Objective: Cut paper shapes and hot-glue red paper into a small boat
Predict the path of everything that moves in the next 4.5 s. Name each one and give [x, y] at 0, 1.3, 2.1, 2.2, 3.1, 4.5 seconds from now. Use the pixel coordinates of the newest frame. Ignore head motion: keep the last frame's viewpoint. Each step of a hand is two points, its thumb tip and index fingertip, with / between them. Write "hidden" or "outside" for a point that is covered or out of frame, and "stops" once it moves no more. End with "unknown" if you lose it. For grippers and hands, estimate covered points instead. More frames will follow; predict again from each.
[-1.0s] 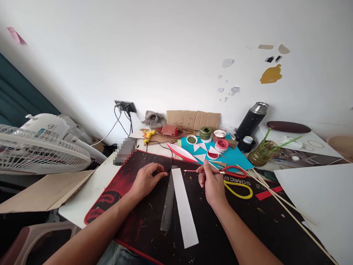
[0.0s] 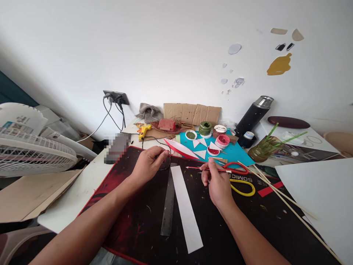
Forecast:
white paper strip: [186, 208] [186, 208] [185, 206] [187, 205] hidden [184, 149]
red pencil: [208, 169] [206, 170] [192, 174] [191, 174] [202, 158] [181, 167]
left hand: [167, 151]/[163, 162] [181, 185]/[180, 165] [179, 187]/[181, 171] [179, 187]/[181, 171] unknown
right hand: [211, 156]/[202, 170] [206, 158]/[197, 170] [185, 173]/[181, 174] [184, 174]/[181, 174] [199, 163]/[194, 155] [231, 181]/[224, 172]

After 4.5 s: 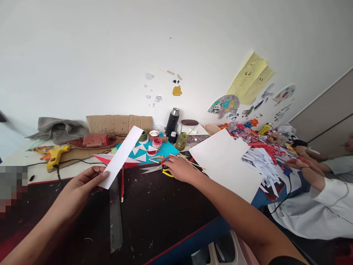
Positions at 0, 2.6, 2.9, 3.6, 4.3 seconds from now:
white paper strip: [121, 157] [136, 156] [133, 151] [106, 142] [116, 122]
scissors with red and yellow handles: [164, 167] hidden hidden [140, 172] [152, 161]
left hand: [114, 172]/[107, 172] [116, 172]/[118, 181] [116, 169]/[114, 177] [110, 160]/[101, 160] [127, 137]/[118, 140]

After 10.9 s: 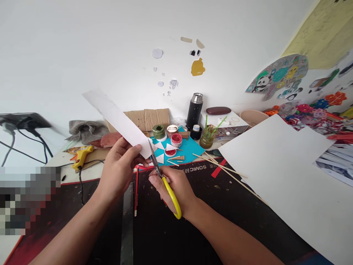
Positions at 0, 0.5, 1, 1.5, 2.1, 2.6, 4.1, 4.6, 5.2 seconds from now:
right hand: [147, 178]/[152, 182] [147, 177]/[152, 182] [145, 177]/[152, 182] [146, 177]/[152, 182] [146, 177]/[152, 182] [146, 176]/[153, 183] [149, 176]/[158, 185] [149, 176]/[159, 186] [149, 176]/[161, 186]

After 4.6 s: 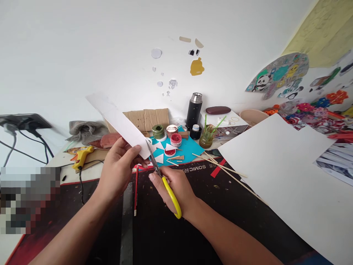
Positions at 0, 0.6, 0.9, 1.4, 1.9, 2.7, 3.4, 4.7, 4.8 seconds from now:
white paper strip: [119, 124] [120, 125] [119, 128] [117, 129] [119, 130] [118, 130] [119, 130] [130, 135] [131, 135]
left hand: [144, 145]/[141, 141] [141, 143]/[141, 140] [133, 136]/[132, 138] [132, 136]/[132, 137] [134, 137]/[133, 139] [134, 137]/[134, 138] [134, 138]/[133, 138] [145, 143]/[141, 143] [146, 144]/[142, 143]
right hand: [149, 176]/[158, 186] [148, 176]/[160, 186] [146, 179]/[157, 189] [140, 183]/[144, 182] [139, 186]/[145, 183] [147, 181]/[163, 189] [140, 184]/[149, 189] [145, 176]/[150, 185] [147, 175]/[152, 186]

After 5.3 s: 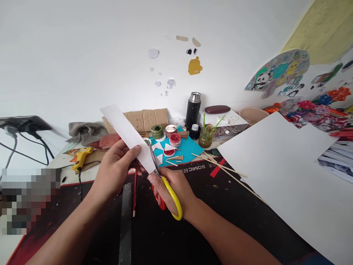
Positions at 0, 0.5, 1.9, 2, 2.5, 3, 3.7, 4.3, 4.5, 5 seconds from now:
white paper strip: [130, 138] [129, 136] [129, 138] [129, 137] [130, 138] [131, 138] [128, 137] [130, 135] [135, 136] [137, 139]
scissors with red and yellow handles: [159, 177] [160, 175] [160, 175] [160, 175] [161, 176] [161, 176] [160, 175] [169, 166] stops
left hand: [144, 147]/[140, 146] [144, 146]/[142, 146] [144, 146]/[142, 146] [144, 146]/[142, 146] [145, 146]/[142, 146] [145, 146]/[143, 146] [143, 144]/[140, 143] [147, 145]/[143, 145] [148, 146]/[146, 145] [125, 131]/[131, 137]
right hand: [146, 174]/[156, 188] [148, 173]/[157, 188] [148, 173]/[157, 187] [147, 173]/[157, 187] [147, 172]/[155, 187] [149, 172]/[153, 186] [148, 172]/[153, 185] [155, 162]/[160, 175] [154, 164]/[162, 177] [156, 165]/[162, 175]

